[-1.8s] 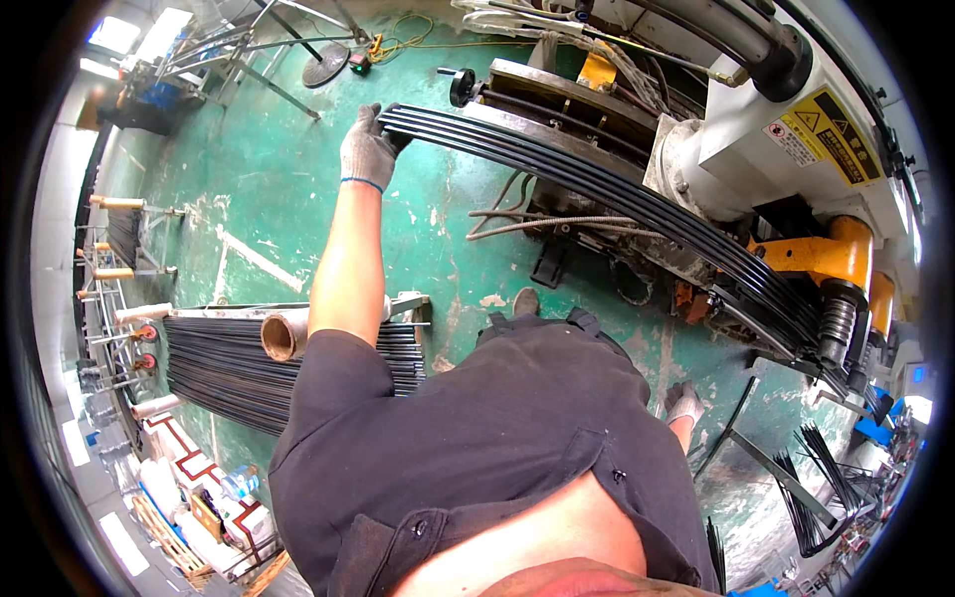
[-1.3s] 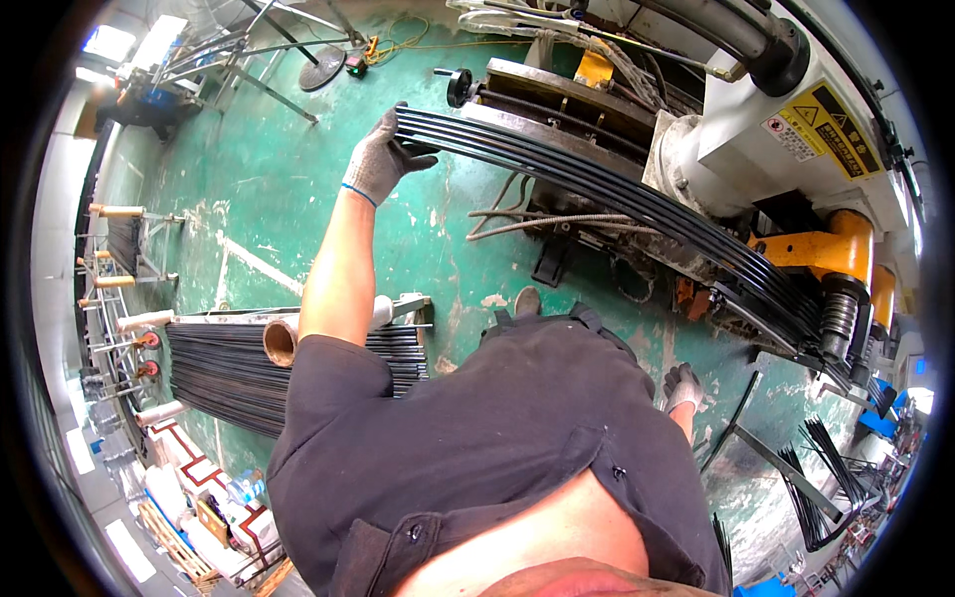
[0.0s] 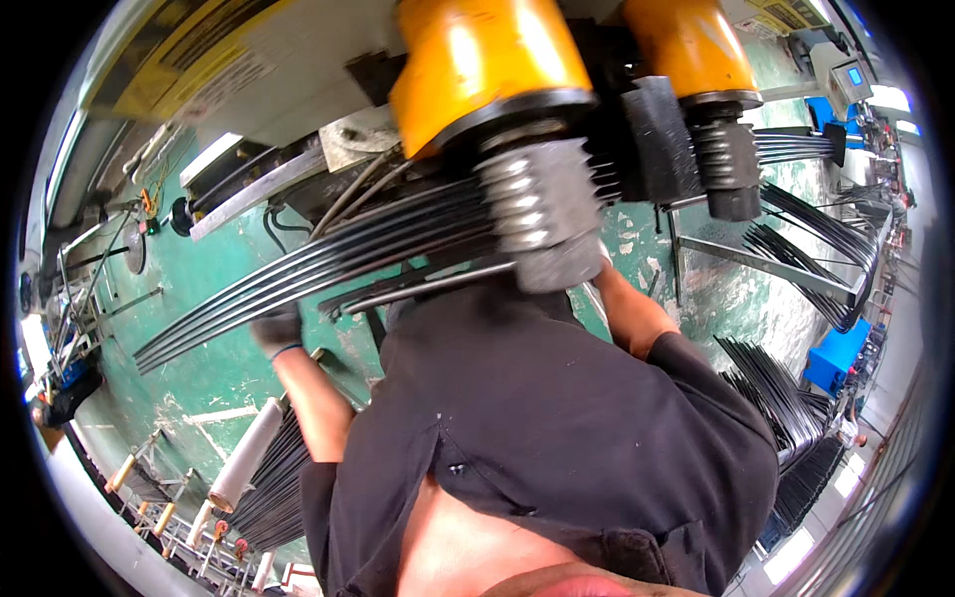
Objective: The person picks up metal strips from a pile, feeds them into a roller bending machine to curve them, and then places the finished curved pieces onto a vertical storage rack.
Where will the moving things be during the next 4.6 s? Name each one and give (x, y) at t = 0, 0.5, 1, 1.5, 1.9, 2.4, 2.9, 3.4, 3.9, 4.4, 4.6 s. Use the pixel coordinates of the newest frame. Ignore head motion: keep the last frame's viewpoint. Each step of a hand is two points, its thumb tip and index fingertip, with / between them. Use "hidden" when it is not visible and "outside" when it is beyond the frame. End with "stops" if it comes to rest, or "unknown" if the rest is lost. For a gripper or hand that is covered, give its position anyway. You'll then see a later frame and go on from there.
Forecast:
bundle of black metal rods: (463, 216) (463, 216) (463, 216) (512, 105) (541, 123) (546, 125) (562, 122) (553, 121) stops
left hand: (251, 290)/(256, 274) (345, 251)/(349, 236) (343, 257)/(360, 240) (275, 281)/(292, 248) (176, 312)/(200, 259) unknown
right hand: (562, 244)/(564, 247) (578, 251)/(578, 257) (584, 301)/(583, 304) (612, 203)/(610, 185) (646, 177)/(630, 153) (657, 117)/(636, 99) (652, 110)/(637, 96) (645, 110)/(631, 101) (652, 111)/(640, 99) (641, 109)/(629, 94) (631, 106)/(619, 91)

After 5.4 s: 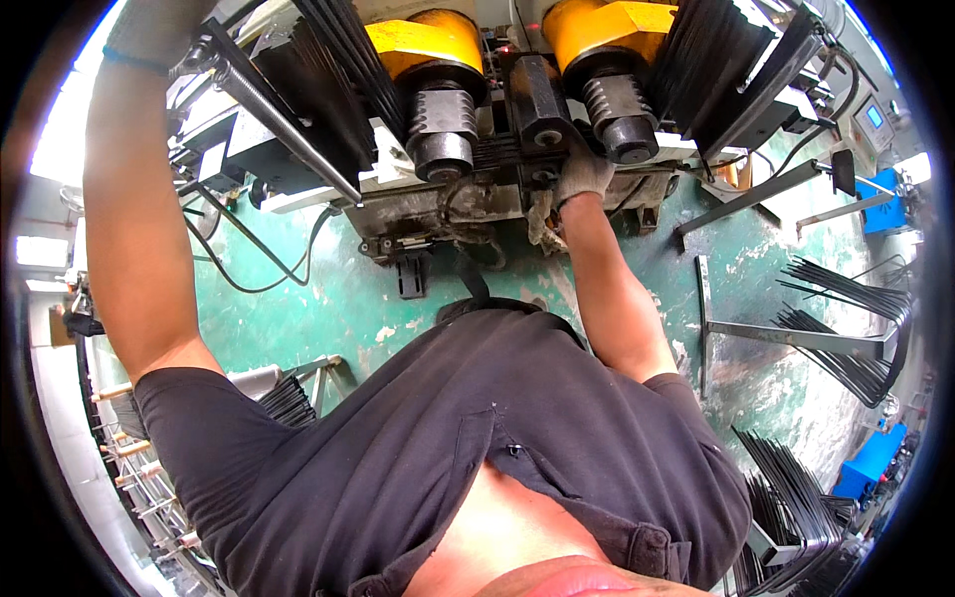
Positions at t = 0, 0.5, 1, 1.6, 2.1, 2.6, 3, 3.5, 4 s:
bundle of black metal rods: (500, 152) (524, 149) (561, 201) (829, 397) (886, 367) (887, 357) (892, 368) hidden hidden
right hand: (573, 133)/(569, 122) (561, 132)/(576, 121) (595, 178)/(599, 170) (854, 355)/(851, 355) (895, 365)/(895, 366) (895, 359)/(899, 349) (900, 350)/(905, 355) (701, 374)/(706, 364) (492, 375)/(488, 357)

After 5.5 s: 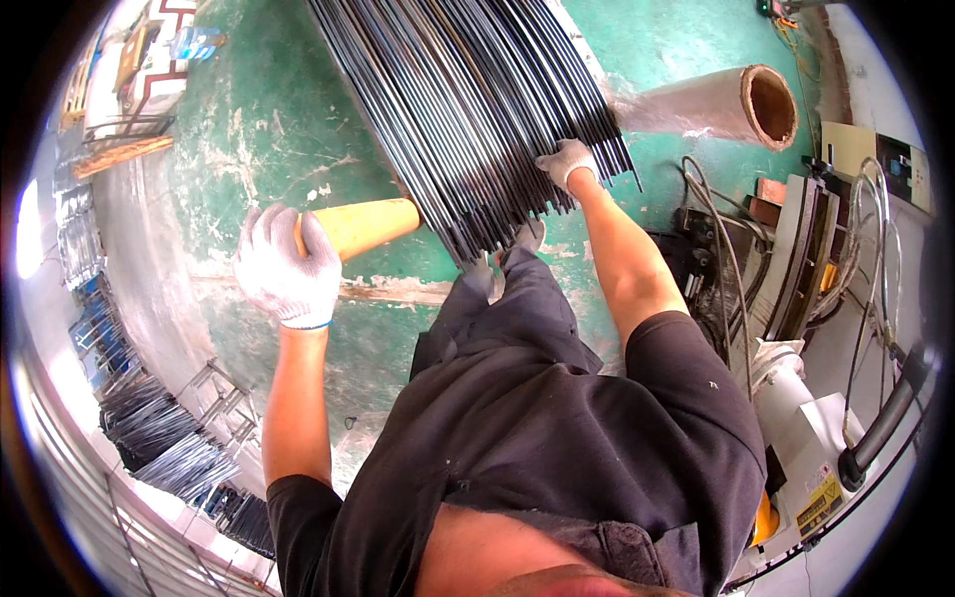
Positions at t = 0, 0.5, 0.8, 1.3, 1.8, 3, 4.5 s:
bundle of black metal rods: (485, 60) (484, 41) (502, 76) (535, 196) (590, 309) (704, 403) (715, 395)
left hand: (302, 216)/(293, 213) (325, 220)/(317, 215) (494, 239)/(491, 226) (542, 193)/(544, 204) (641, 316)/(653, 310) (808, 420)/(808, 420) (807, 407)/(802, 414)
right hand: (539, 161)/(553, 156) (539, 158)/(545, 163) (552, 236)/(569, 242) (575, 454)/(585, 461) (611, 492)/(618, 491) (685, 524)/(683, 524) (703, 505)/(708, 491)

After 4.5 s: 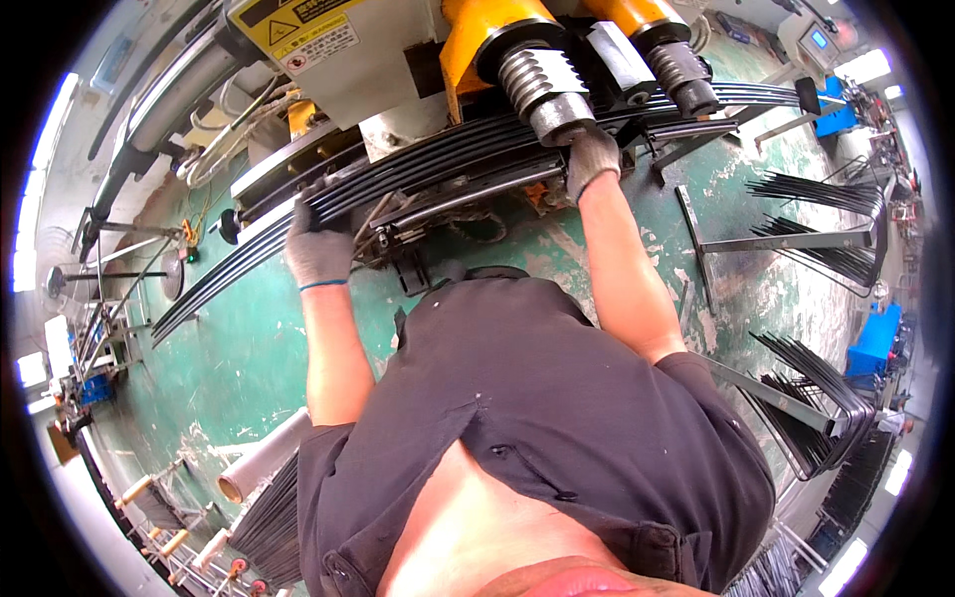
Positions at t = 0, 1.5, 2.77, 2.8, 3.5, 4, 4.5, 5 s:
bundle of black metal rods: (485, 145) (430, 157) (377, 190) (394, 181) (500, 204) stops
left hand: (293, 203)/(308, 186) (276, 226)/(291, 202) (176, 317)/(180, 302) (175, 320)/(179, 303) (276, 287)/(289, 270) (387, 208)/(399, 200) (403, 232)/(416, 221) (328, 234)/(346, 220)
right hand: (578, 114)/(557, 119) (585, 214)/(579, 219) (563, 290)/(562, 302) (562, 289)/(561, 299) (602, 248)/(604, 255) (621, 222)/(622, 231) (611, 320)/(611, 332) (611, 208)/(610, 209)

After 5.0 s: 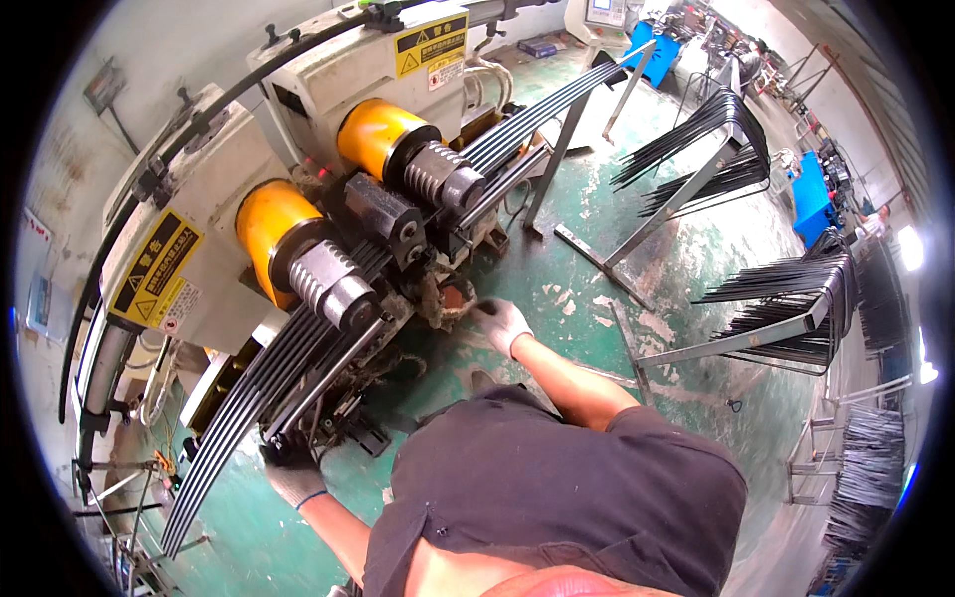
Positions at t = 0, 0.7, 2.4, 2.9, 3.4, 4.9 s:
bundle of black metal rods: (369, 257) (367, 262) (357, 257) (361, 260) (369, 272) (399, 272)
left hand: (264, 448)/(272, 431) (99, 423)/(110, 405) unknown
right hand: (469, 313)/(473, 312) (429, 226)/(426, 221) (397, 197)/(395, 184) (396, 201)/(394, 188) (395, 223)/(387, 213) (415, 227)/(414, 215)

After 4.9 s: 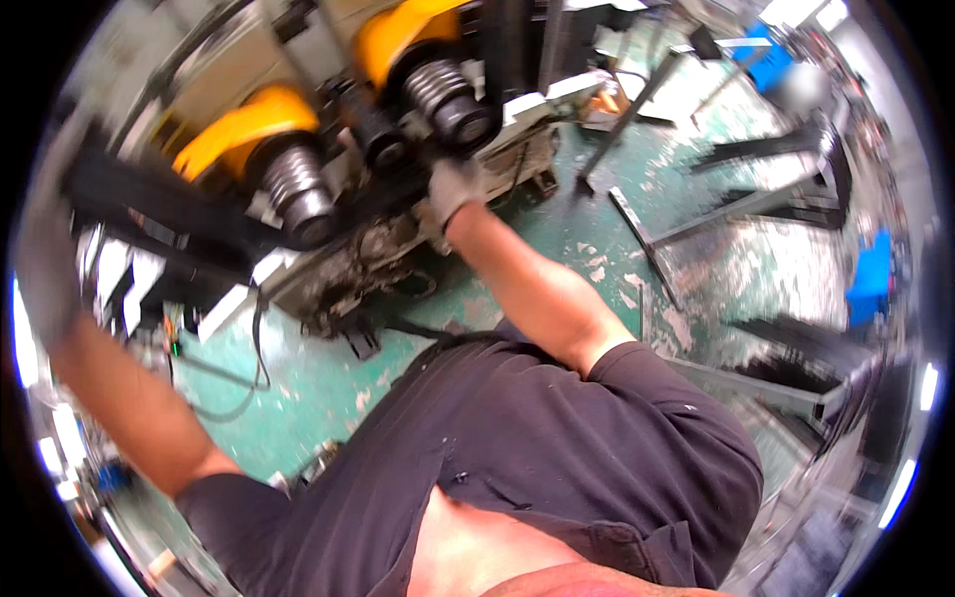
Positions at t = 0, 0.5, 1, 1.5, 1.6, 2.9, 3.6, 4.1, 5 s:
bundle of black metal rods: (385, 194) (711, 211) (827, 197) (820, 159) (823, 166) hidden hidden hidden hidden
stack of U-shaped black metal rods: (791, 172) (791, 172) (791, 172) (791, 172) (791, 172) (835, 172) (826, 147) (830, 141) (837, 117)
left hand: (64, 174)/(78, 124) (345, 199)/(331, 168) (691, 209)/(690, 205) (683, 228)/(674, 225) (679, 238)/(671, 235) (718, 167)/(713, 156) (671, 30)/(662, 25) (668, 46)/(656, 39) (704, 48)/(699, 43)
right hand: (424, 150)/(431, 137) (694, 183)/(694, 183) (822, 185)/(824, 189) (825, 168)/(826, 170) (826, 172)/(829, 173) (805, 155)/(801, 157) (826, 155)/(818, 159) (835, 154)/(825, 165) (840, 125)/(839, 139)

